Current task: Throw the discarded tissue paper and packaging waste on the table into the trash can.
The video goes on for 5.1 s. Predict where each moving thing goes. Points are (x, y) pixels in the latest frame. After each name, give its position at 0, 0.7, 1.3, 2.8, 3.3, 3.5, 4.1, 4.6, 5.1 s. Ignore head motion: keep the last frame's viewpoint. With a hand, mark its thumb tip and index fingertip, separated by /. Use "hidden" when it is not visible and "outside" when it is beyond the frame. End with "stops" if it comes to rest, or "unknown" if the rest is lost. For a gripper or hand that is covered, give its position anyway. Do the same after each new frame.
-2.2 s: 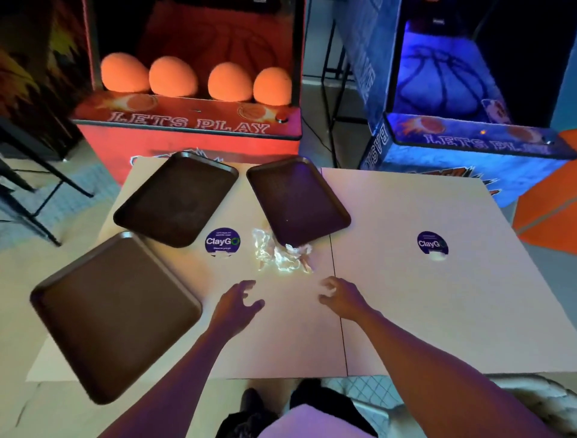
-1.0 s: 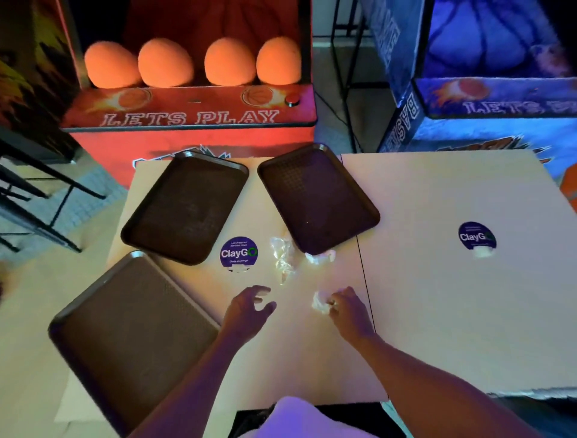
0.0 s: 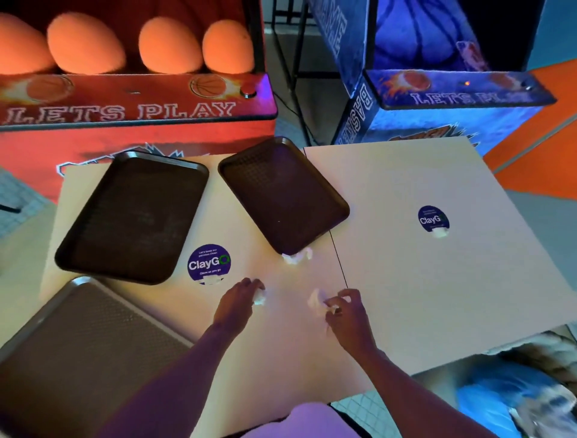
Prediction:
crumpled white tissue: (316, 300) (282, 263) (319, 319) outside outside outside hidden hidden hidden
clear plastic wrapper: (259, 296) (238, 339) (260, 323) (548, 407) outside outside hidden hidden hidden
crumpled white tissue: (298, 256) (285, 262) (319, 316) outside outside outside hidden hidden hidden
left hand: (245, 303)/(261, 289) (237, 353)/(242, 327) (254, 338)/(266, 315) (534, 415)/(557, 408) outside outside outside outside/(564, 389) (446, 342)/(425, 305)
right hand: (332, 316)/(327, 307) (294, 268)/(288, 260) (331, 327)/(328, 319) outside outside outside outside outside (488, 369)/(494, 356)

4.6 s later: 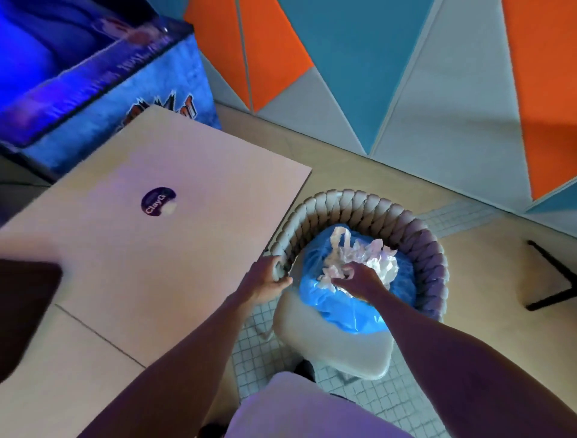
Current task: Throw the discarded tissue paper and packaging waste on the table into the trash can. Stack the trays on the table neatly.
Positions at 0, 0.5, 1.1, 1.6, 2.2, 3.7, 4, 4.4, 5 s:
left hand: (293, 278)/(279, 256) (137, 334)/(119, 314) outside outside outside outside outside outside outside
right hand: (331, 282)/(342, 273) (204, 308)/(221, 285) outside/(35, 401) outside outside outside outside (47, 437)/(45, 405) (33, 414)/(37, 385)

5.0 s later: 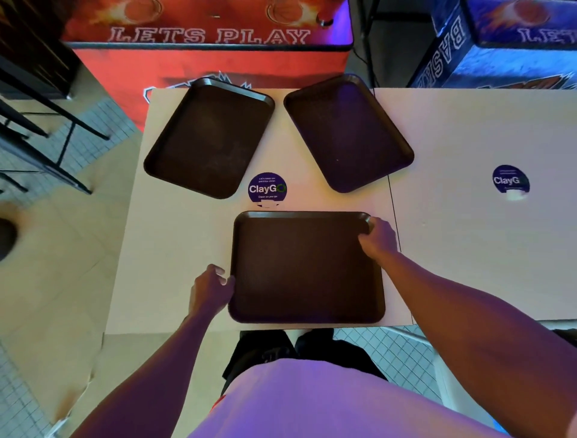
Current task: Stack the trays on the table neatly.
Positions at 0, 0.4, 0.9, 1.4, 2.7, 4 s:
black checker-textured tray: (210, 137) (210, 137) (209, 139) (197, 153) (241, 183) (305, 264)
left hand: (232, 275)/(223, 274) (207, 210)/(203, 213) (191, 184)/(193, 190) (162, 197)/(159, 197) (164, 192)/(162, 188) (233, 275)/(233, 259)
right hand: (359, 236)/(369, 221) (315, 205)/(328, 192) (271, 175)/(282, 160) (242, 170)/(252, 154) (309, 196)/(313, 186) (384, 298)/(389, 285)

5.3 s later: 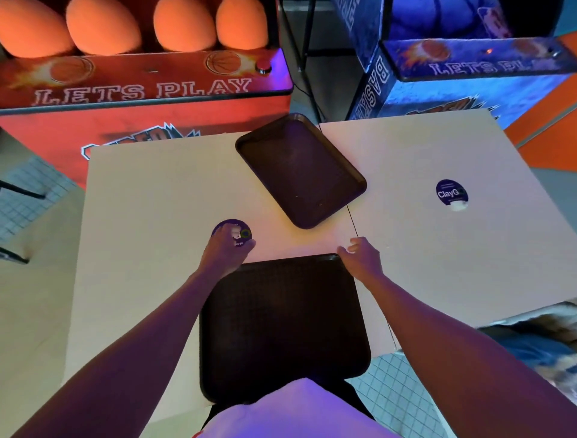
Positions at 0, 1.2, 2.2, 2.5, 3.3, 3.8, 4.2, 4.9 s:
dark brown checker-textured tray: (300, 170) (301, 191) (291, 204) (286, 237) (286, 331) (286, 326) (285, 321) (282, 326)
left hand: (254, 241)/(239, 231) (259, 189)/(243, 180) (226, 223)/(218, 210) (209, 262)/(203, 248) (196, 371)/(195, 352) (204, 368)/(201, 349) (210, 367)/(206, 334) (237, 418)/(220, 366)
right hand: (337, 246)/(351, 241) (354, 202)/(359, 194) (360, 204)/(363, 195) (361, 237)/(365, 226) (366, 332)/(371, 313) (369, 321)/(366, 302) (361, 332)/(364, 304) (337, 395)/(351, 351)

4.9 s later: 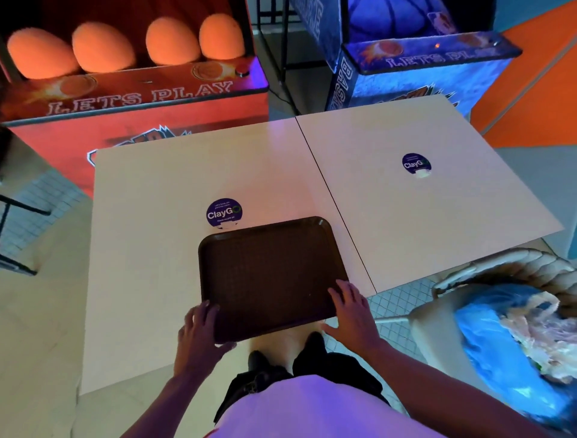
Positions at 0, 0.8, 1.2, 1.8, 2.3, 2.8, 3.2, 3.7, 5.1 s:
dark brown checker-textured tray: (271, 278) (277, 265) (310, 251) (364, 238) (380, 226) (395, 204) (419, 175) (433, 149) (433, 114)
left hand: (235, 350)/(219, 310) (239, 331)/(218, 275) (268, 307)/(251, 257) (324, 285)/(311, 242) (329, 253)/(329, 212) (347, 228)/(348, 189) (375, 200)/(372, 166) (397, 175)/(387, 146) (425, 148)/(398, 126)
right hand: (321, 326)/(331, 291) (319, 312)/(352, 274) (352, 300)/(380, 267) (401, 288)/(432, 263) (400, 284)/(438, 270) (415, 258)/(446, 245) (442, 220)/(470, 207) (459, 188)/(481, 174) (469, 141)/(474, 122)

